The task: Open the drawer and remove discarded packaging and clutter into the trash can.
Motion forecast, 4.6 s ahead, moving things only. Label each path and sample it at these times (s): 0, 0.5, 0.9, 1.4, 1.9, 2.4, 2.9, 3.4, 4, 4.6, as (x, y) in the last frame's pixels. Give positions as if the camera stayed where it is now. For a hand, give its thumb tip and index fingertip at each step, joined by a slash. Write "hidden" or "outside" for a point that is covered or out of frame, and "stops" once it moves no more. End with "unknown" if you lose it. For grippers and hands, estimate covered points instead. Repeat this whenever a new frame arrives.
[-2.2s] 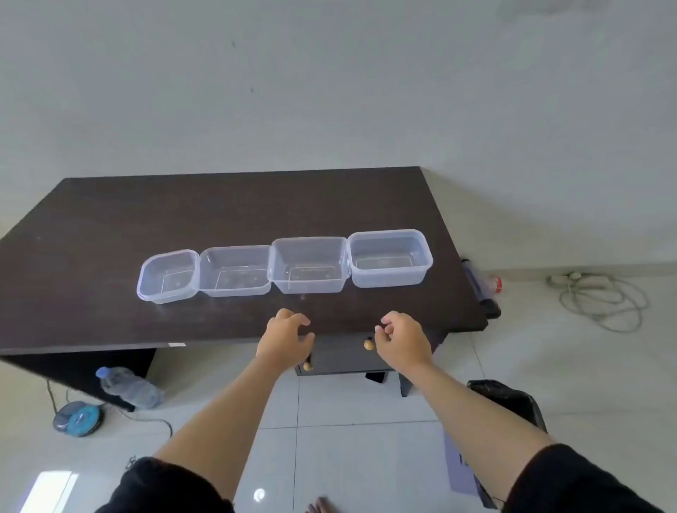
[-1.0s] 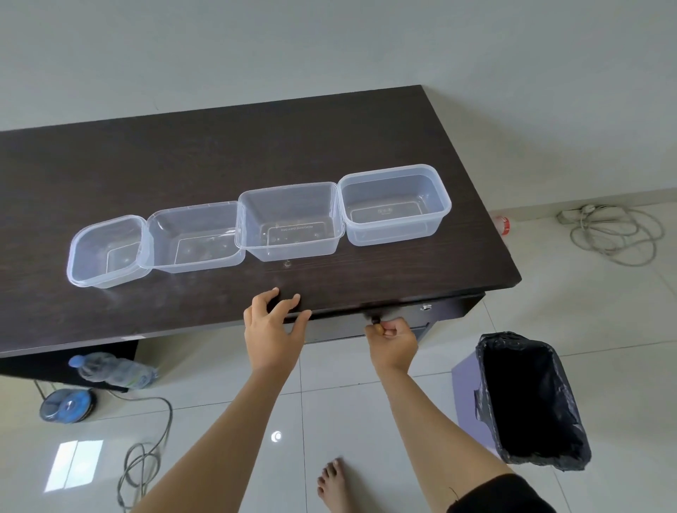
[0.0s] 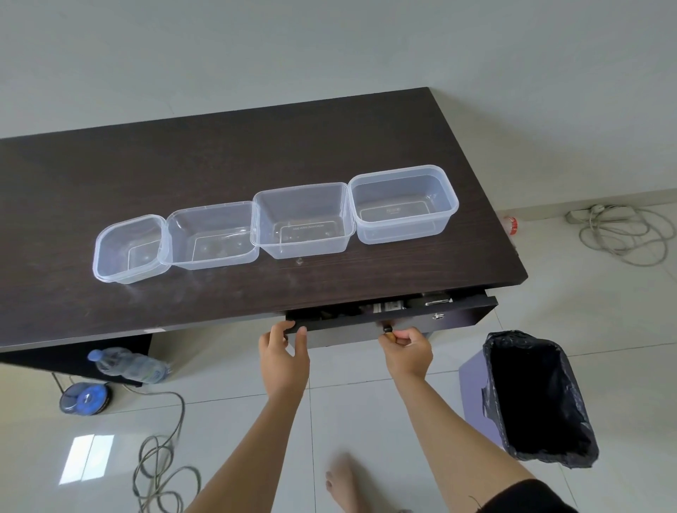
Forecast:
dark desk drawer: (389, 316) (395, 340) (398, 361) (402, 370) (400, 375) (400, 381) stops
bunch of clear plastic wrappers: hidden (367, 415) (367, 415) (367, 415) (367, 415) (367, 415) (370, 383) (376, 379) (380, 356) (602, 329)
bunch of pink printed packaging: hidden (430, 348) (430, 348) (430, 348) (430, 348) (430, 348) (426, 380) (427, 386) (439, 353) (644, 338)
left hand: (300, 326)/(293, 323) (306, 387)/(300, 384) (308, 432)/(301, 429) (311, 469)/(304, 466) (316, 484)/(308, 481) (335, 427)/(301, 399) (387, 417)/(351, 365) (372, 406)/(366, 370) (364, 377)/(363, 350) (581, 352)/(584, 338)
right hand: (383, 338)/(389, 335) (393, 395)/(403, 393) (402, 438)/(413, 435) (410, 473)/(422, 469) (413, 486)/(426, 483) (437, 422)/(460, 410) (400, 418)/(432, 355) (431, 392)/(427, 383) (455, 359)/(453, 350) (655, 344)/(643, 321)

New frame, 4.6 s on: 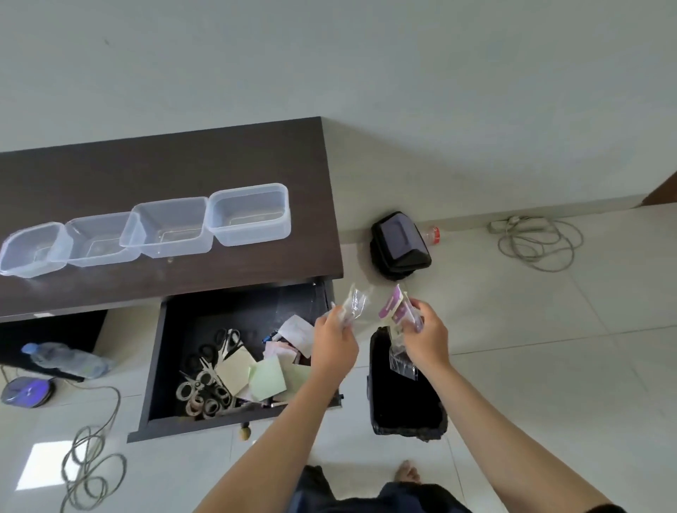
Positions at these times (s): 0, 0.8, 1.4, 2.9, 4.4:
bunch of clear plastic wrappers: (352, 306) (402, 360) (398, 368) hidden hidden
bunch of pink printed packaging: (401, 315) (427, 371) (417, 375) hidden hidden
white paper with clear wrapper: (298, 333) (298, 333) (298, 333) (288, 327) (367, 328)
left hand: (344, 324)/(352, 315) (401, 374)/(394, 367) (400, 386)/(380, 372) (214, 400)/(178, 385) (300, 389)/(286, 413)
right hand: (407, 319)/(403, 303) (434, 387)/(426, 368) (427, 388)/(437, 376) (280, 334)/(289, 302) (372, 322)/(358, 312)

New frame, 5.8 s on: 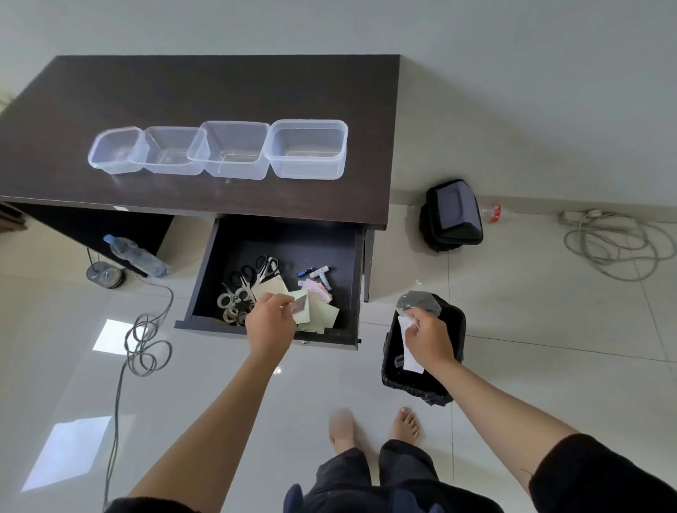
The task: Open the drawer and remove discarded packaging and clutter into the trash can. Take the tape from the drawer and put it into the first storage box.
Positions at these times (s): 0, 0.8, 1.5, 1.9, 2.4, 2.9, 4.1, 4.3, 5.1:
white paper with clear wrapper: (413, 330) (448, 334) (422, 349) hidden hidden hidden hidden hidden hidden
small clear wrapper: (297, 305) (431, 327) (419, 337) hidden hidden hidden hidden hidden hidden
small tape rolls: (230, 313) (230, 313) (230, 313) (230, 313) (230, 313) (231, 312) (242, 311) (245, 312) (229, 311)
left hand: (284, 305)/(290, 301) (419, 326)/(423, 327) (412, 347)/(407, 341) (419, 328)/(416, 320) (319, 281)/(321, 276) (227, 285)/(223, 280) (229, 307)/(230, 297) (238, 308)/(234, 297) (212, 304)/(220, 297)
right hand: (419, 329)/(405, 315) (451, 339)/(450, 336) (438, 354)/(442, 345) (433, 355)/(431, 347) (361, 299)/(358, 294) (261, 295)/(256, 294) (281, 292)/(281, 290) (257, 297)/(257, 297) (254, 313)/(237, 311)

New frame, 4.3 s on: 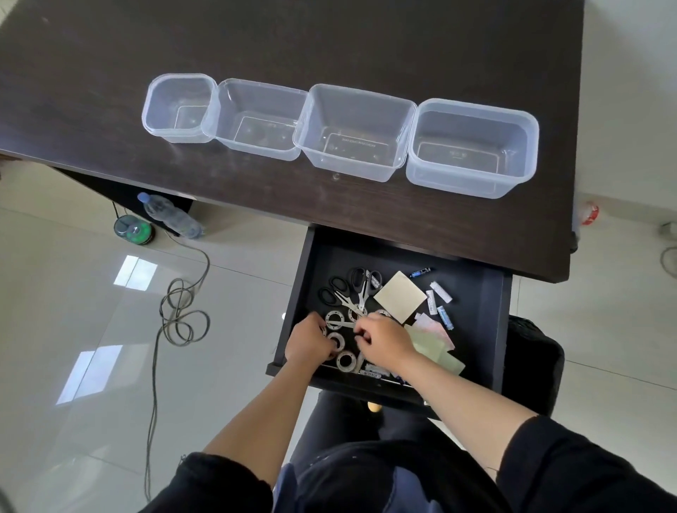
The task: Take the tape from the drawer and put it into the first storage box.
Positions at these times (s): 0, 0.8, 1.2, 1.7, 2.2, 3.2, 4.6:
small tape rolls: (334, 342) (323, 348) (317, 350) (320, 348) (301, 350) (168, 177) (187, 128)
small tape rolls: (346, 362) (346, 358) (338, 348) (354, 352) (339, 338) (186, 162) (177, 106)
left hand: (333, 343)/(326, 326) (308, 342)/(315, 331) (306, 345)/(311, 338) (311, 343)/(314, 339) (290, 341)/(291, 339) (144, 173)/(145, 170) (172, 190)/(186, 181)
right hand: (360, 335)/(357, 331) (350, 349)/(327, 341) (352, 350)/(330, 351) (360, 343)/(347, 331) (351, 336)/(345, 340) (180, 153)/(180, 152) (211, 188)/(208, 180)

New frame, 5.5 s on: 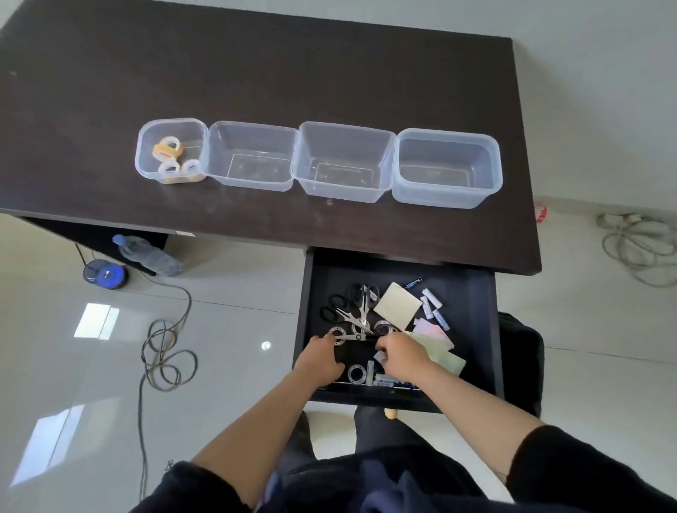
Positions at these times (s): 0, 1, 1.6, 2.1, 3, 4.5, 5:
small tape rolls: (337, 335) (338, 336) (337, 341) (337, 345) (340, 330) (175, 152) (167, 149)
small tape rolls: (383, 329) (377, 335) (370, 342) (365, 336) (388, 326) (190, 160) (187, 154)
left hand: (345, 365)/(335, 339) (345, 366)/(333, 333) (334, 358)/(334, 338) (330, 358)/(336, 344) (337, 337)/(335, 325) (152, 152)/(161, 124) (178, 177)/(185, 164)
right hand: (387, 356)/(374, 348) (380, 334)/(363, 320) (379, 342)/(359, 332) (370, 340)/(362, 336) (398, 329)/(389, 320) (177, 143)/(178, 128) (208, 172)/(203, 160)

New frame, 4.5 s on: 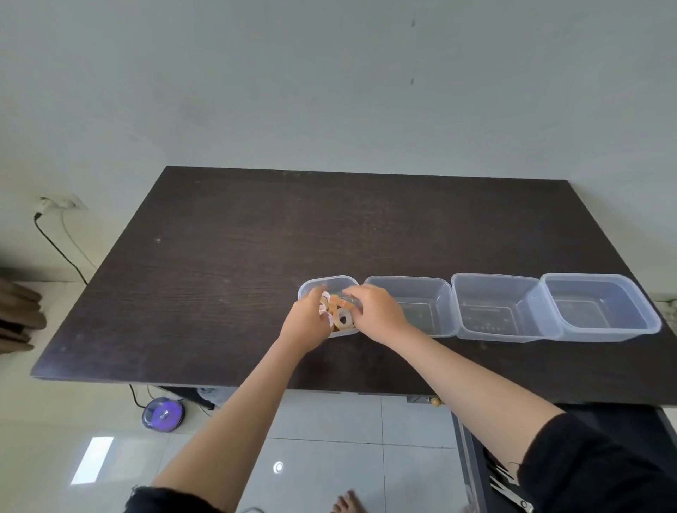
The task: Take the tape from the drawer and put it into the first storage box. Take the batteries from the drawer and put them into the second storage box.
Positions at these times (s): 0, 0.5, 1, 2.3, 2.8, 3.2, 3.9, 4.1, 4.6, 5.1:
black-handled scissors: (505, 481) (505, 481) (505, 481) (529, 508) outside (516, 487) (487, 429) (488, 428) (486, 439) (486, 439)
green and pink sticky notes: outside outside outside outside outside outside (542, 440) (529, 426) (539, 430) (539, 430)
left hand: (322, 313)/(323, 284) (361, 341)/(363, 326) (484, 427)/(490, 417) outside/(528, 468) outside/(521, 485) (517, 501)/(520, 474) (504, 446)/(485, 417) (514, 453)/(485, 415) (581, 491)/(565, 459) outside/(563, 509)
right hand: (349, 305)/(343, 288) (390, 334)/(381, 321) (514, 419)/(501, 412) outside/(618, 485) outside/(615, 493) outside/(624, 496) (557, 438)/(562, 435) (550, 423)/(552, 418) (587, 463)/(579, 414) (604, 477)/(592, 455)

